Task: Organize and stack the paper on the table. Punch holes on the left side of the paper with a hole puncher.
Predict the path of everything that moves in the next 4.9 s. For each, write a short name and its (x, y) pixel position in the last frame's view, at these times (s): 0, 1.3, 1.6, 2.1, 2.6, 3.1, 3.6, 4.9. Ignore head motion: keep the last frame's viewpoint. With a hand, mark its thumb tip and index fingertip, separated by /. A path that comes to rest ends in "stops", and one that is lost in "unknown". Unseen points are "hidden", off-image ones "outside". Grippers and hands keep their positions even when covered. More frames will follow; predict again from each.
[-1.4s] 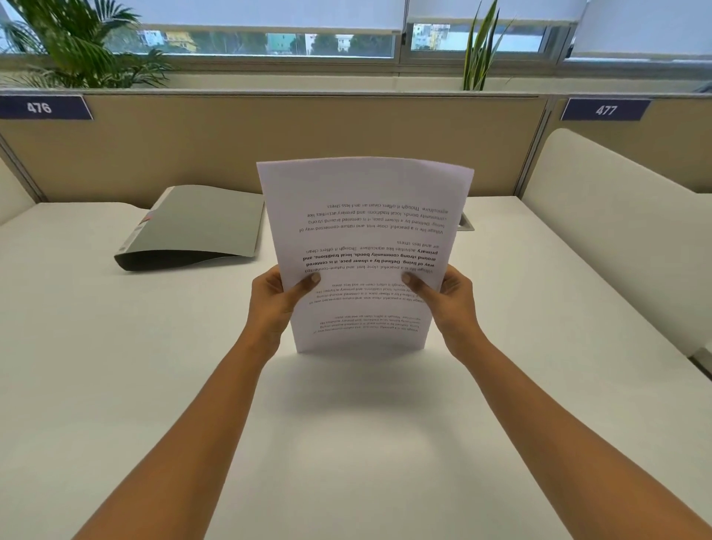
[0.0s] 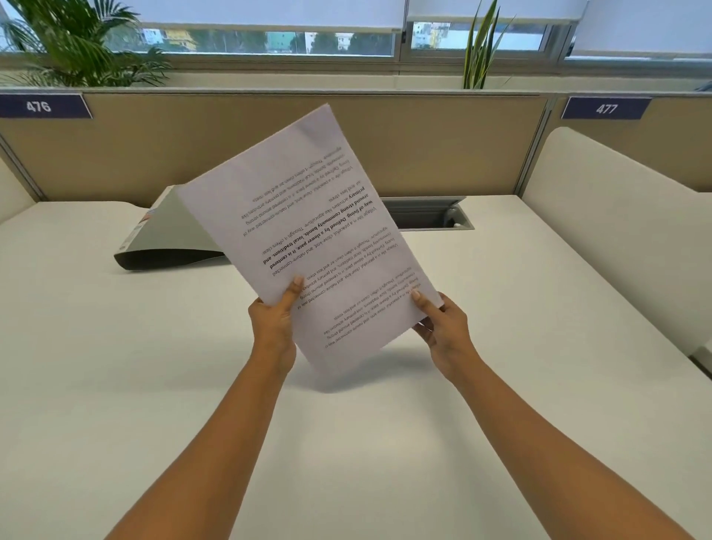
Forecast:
stack of printed white paper: (313, 243) (363, 288) (362, 280) (361, 287) (347, 290) (345, 287) (340, 305) (148, 321)
left hand: (304, 277)/(297, 267) (281, 297)/(280, 283) (278, 291)/(279, 280) (281, 293)/(280, 282) (284, 303)/(284, 296) (301, 318)/(296, 307) (279, 345)/(267, 331) outside
right hand: (410, 293)/(413, 289) (431, 286)/(434, 274) (427, 289)/(431, 275) (426, 292)/(430, 276) (440, 296)/(460, 288) (383, 319)/(378, 324) (389, 319)/(380, 303) (186, 322)/(185, 309)

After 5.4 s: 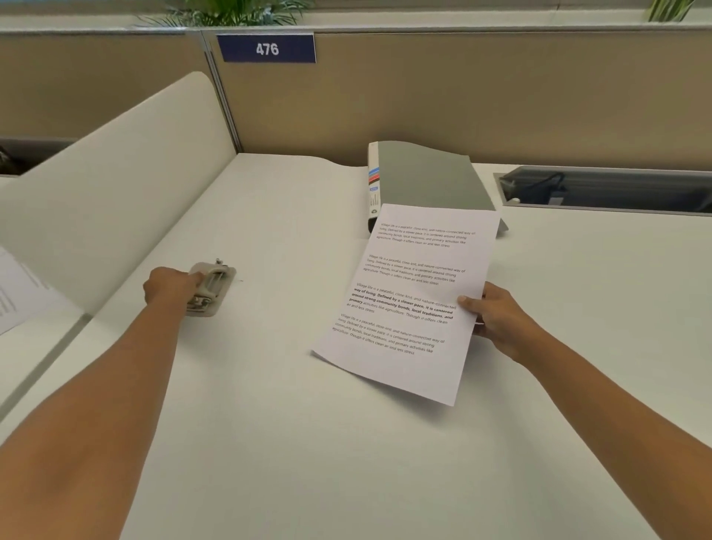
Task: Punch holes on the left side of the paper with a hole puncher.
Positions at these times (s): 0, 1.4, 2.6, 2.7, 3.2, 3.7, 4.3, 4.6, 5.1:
stack of printed white paper: (416, 293) (655, 330) outside outside outside outside outside outside (698, 344)
gray metal hole puncher: (207, 288) (594, 319) outside outside outside outside outside outside outside
left hand: (203, 275)/(186, 284) (492, 292)/(479, 289) (623, 295)/(624, 289) (623, 292)/(617, 285) (624, 286)/(605, 274) (644, 286)/(625, 270) (641, 290)/(630, 286) (632, 296)/(616, 294) (620, 297)/(582, 289)
right hand: (458, 300)/(447, 285) (710, 317)/(696, 307) outside outside outside outside outside outside outside

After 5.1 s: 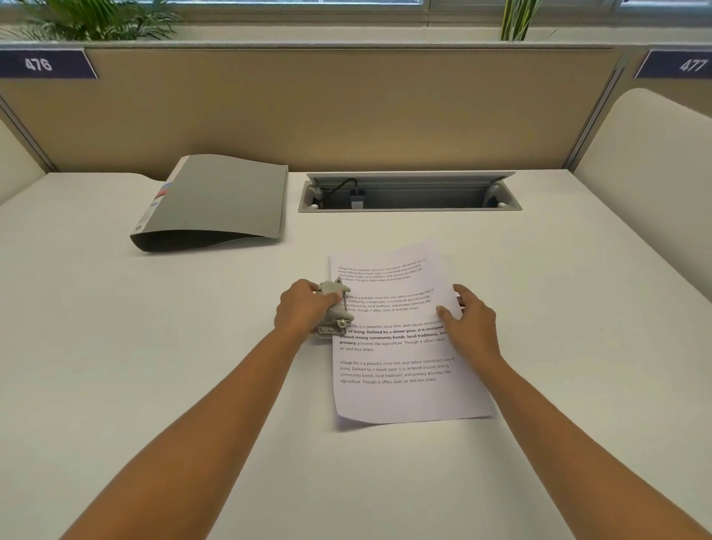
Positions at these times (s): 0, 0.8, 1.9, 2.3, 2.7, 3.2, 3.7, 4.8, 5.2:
left hand: (337, 293)/(319, 288) (320, 291)/(321, 289) (324, 266)/(312, 284) (332, 264)/(313, 271) (329, 267)/(313, 269) (325, 271)/(316, 268) (321, 271)/(315, 265) (319, 275)/(310, 257) (319, 275)/(310, 259)
right hand: (441, 306)/(451, 286) (388, 314)/(408, 289) stops

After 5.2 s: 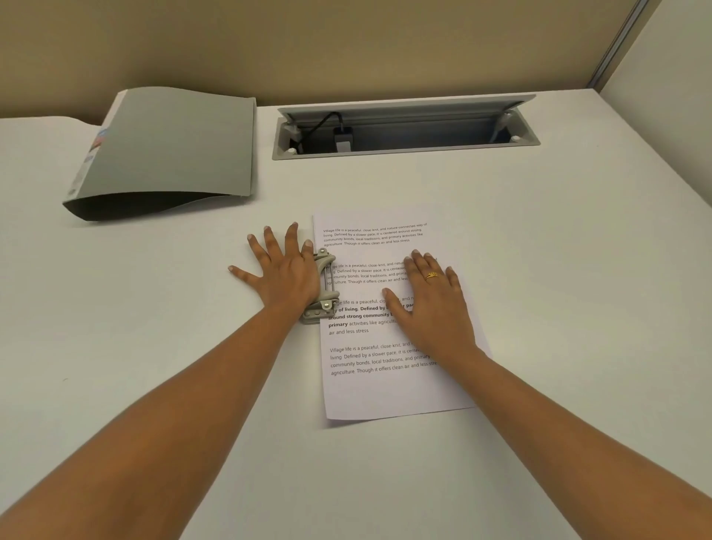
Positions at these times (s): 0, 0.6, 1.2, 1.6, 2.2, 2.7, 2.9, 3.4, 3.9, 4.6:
gray metal hole puncher: (318, 288) (320, 287) (320, 285) (322, 287) (318, 286) (317, 287) (309, 288) (275, 290) stops
left hand: (303, 242)/(291, 221) (303, 242)/(291, 220) (304, 237)/(288, 218) (307, 236)/(302, 231) (304, 241)/(291, 250) (319, 264)/(303, 262) (312, 264)/(296, 262) (272, 267)/(252, 263) (354, 283)/(325, 256) (332, 260)/(329, 262)

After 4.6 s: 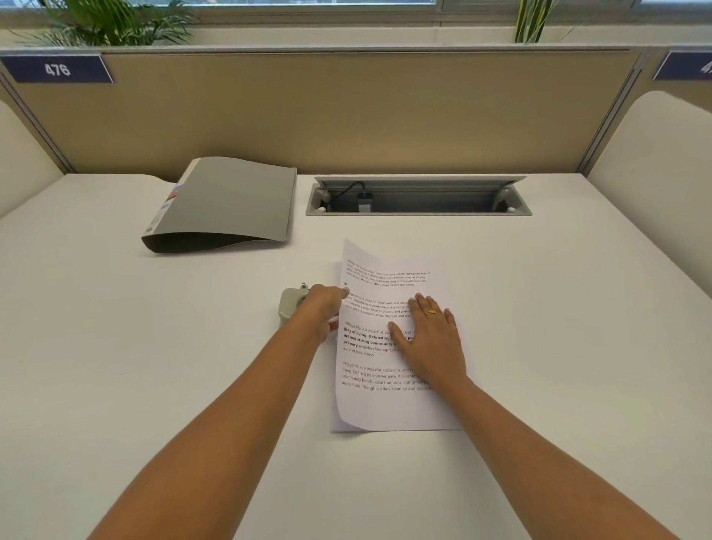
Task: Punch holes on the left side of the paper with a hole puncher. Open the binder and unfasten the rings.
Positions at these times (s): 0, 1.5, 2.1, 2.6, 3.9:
stack of printed white paper: (397, 337) (401, 321) (421, 245) (425, 256) (424, 254)
left hand: (347, 293)/(344, 297) (354, 309)/(357, 293) (364, 251)/(366, 234) (365, 274)/(370, 258) (364, 325)/(371, 313)
right hand: (392, 321)/(412, 295) (435, 306)/(454, 285) (483, 250)/(483, 249) (483, 283)/(484, 270) (477, 341)/(470, 323)

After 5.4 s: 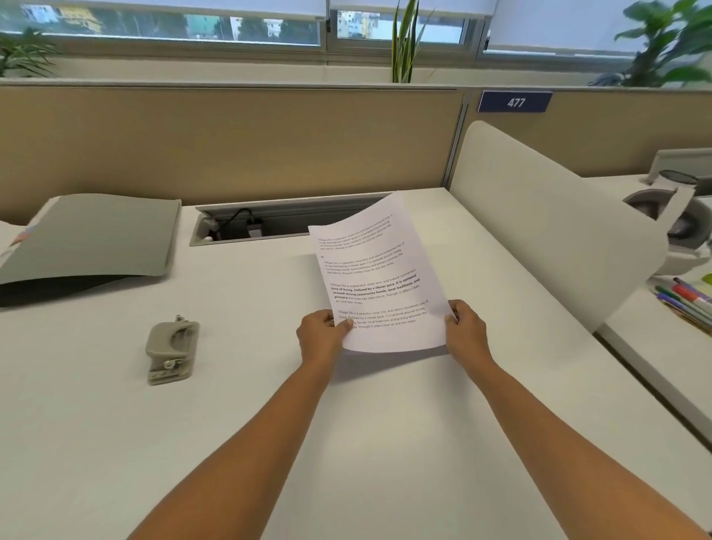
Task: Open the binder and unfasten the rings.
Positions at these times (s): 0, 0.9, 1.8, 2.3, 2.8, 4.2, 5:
stack of printed white paper: (379, 282) (468, 275) (461, 275) (461, 275) (461, 275) hidden hidden
gray metal hole puncher: (172, 350) (172, 350) (172, 350) (172, 350) (168, 338) outside outside
left hand: (350, 321)/(347, 318) (447, 298)/(435, 293) (372, 332)/(365, 316) (252, 395)/(249, 400) (180, 358)/(175, 324) outside outside
right hand: (455, 317)/(445, 305) (539, 295)/(538, 285) (406, 325)/(407, 307) (274, 360)/(290, 331) (255, 358)/(271, 330) (68, 356)/(101, 330) (93, 317)/(124, 300)

